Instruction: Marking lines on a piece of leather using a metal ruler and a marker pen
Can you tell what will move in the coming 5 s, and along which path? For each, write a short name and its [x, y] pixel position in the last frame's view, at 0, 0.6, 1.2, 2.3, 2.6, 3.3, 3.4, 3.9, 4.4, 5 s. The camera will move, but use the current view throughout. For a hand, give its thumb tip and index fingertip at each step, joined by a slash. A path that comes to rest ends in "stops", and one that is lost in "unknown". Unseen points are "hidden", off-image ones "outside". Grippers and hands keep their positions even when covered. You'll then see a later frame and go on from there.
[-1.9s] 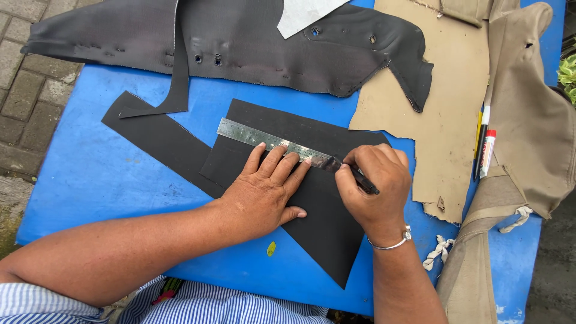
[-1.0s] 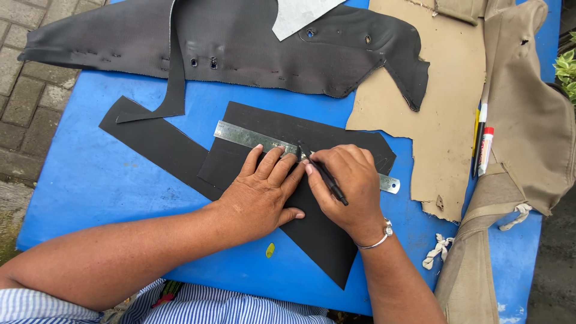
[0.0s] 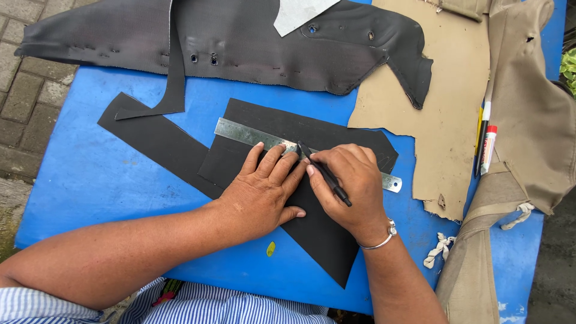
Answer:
black pen: [327, 176] [339, 180] [311, 169] [364, 174] [360, 177] [374, 175] [355, 179] [361, 177] [362, 177] [339, 178]
right hand: [311, 164]/[312, 158] [326, 164]/[325, 164] [298, 168]/[297, 153] [350, 157]/[349, 159] [345, 162]/[344, 167] [363, 164]/[361, 169] [337, 162]/[335, 160] [346, 160]/[344, 161] [348, 161]/[346, 163] [326, 166]/[326, 161]

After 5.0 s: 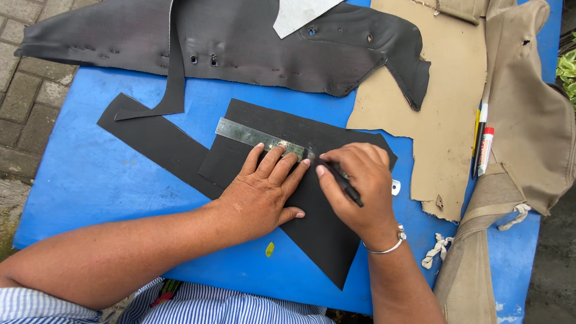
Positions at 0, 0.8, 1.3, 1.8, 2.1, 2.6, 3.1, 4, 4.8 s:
black pen: [338, 178] [366, 177] [359, 178] [348, 178] [334, 178] [348, 179] [347, 179] [365, 177] [368, 176]
right hand: [325, 166]/[325, 161] [353, 166]/[351, 169] [348, 168]/[346, 169] [335, 167]/[334, 166] [318, 168]/[318, 159] [331, 166]/[330, 162] [331, 165]/[329, 162] [351, 160]/[347, 159] [355, 166]/[353, 170]

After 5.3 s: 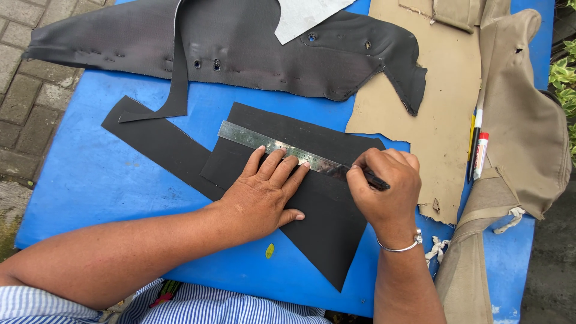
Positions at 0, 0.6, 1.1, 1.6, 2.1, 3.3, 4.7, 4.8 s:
black pen: [371, 178] [371, 177] [365, 178] [367, 178] [366, 179] [349, 180] [338, 179] [346, 179]
right hand: [357, 168]/[356, 174] [360, 163]/[357, 168] [352, 164]/[351, 168] [353, 163]/[352, 166] [352, 162]/[349, 164] [333, 164]/[333, 166] [325, 165]/[327, 161] [333, 164]/[332, 164]

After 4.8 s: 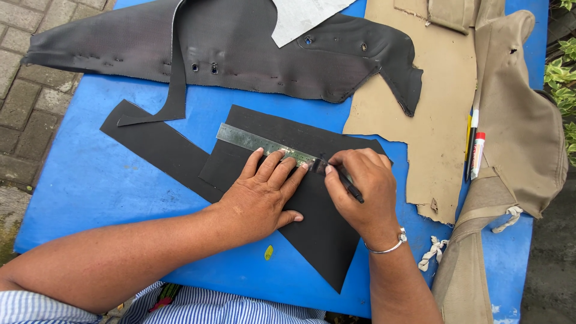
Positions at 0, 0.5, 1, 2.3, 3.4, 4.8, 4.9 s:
right hand: [330, 166]/[330, 166] [337, 166]/[335, 166] [339, 164]/[339, 164] [327, 169]/[327, 167] [329, 166]/[327, 169] [321, 168]/[320, 167] [343, 166]/[341, 171]

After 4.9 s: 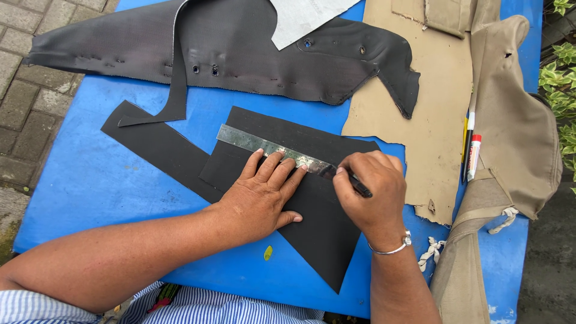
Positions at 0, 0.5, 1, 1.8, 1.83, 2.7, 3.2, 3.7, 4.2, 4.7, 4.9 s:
black pen: [353, 181] [356, 179] [360, 179] [319, 180] [319, 180] [326, 184] [321, 182] [326, 180] [329, 180] [333, 172] [322, 176]
right hand: [343, 168]/[341, 172] [346, 167]/[345, 170] [349, 169]/[349, 173] [307, 173]/[309, 163] [308, 173]/[311, 163] [311, 173]/[312, 166] [307, 174]/[308, 167] [314, 171]/[315, 168] [319, 170]/[319, 169] [320, 168]/[323, 157] [305, 174]/[306, 161]

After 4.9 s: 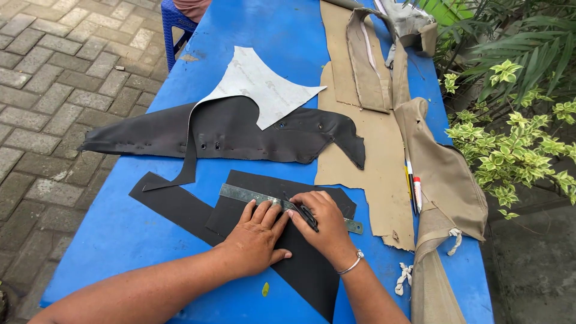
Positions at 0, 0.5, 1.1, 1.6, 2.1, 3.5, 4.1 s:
black pen: [303, 212] [309, 216] [322, 214] [328, 212] [324, 217] [310, 220] [318, 217]
right hand: [291, 212]/[291, 203] [299, 214]/[296, 207] [311, 213]/[309, 209] [318, 210]/[317, 207] [312, 212]/[310, 209] [301, 218]/[300, 213] [308, 212]/[307, 206]

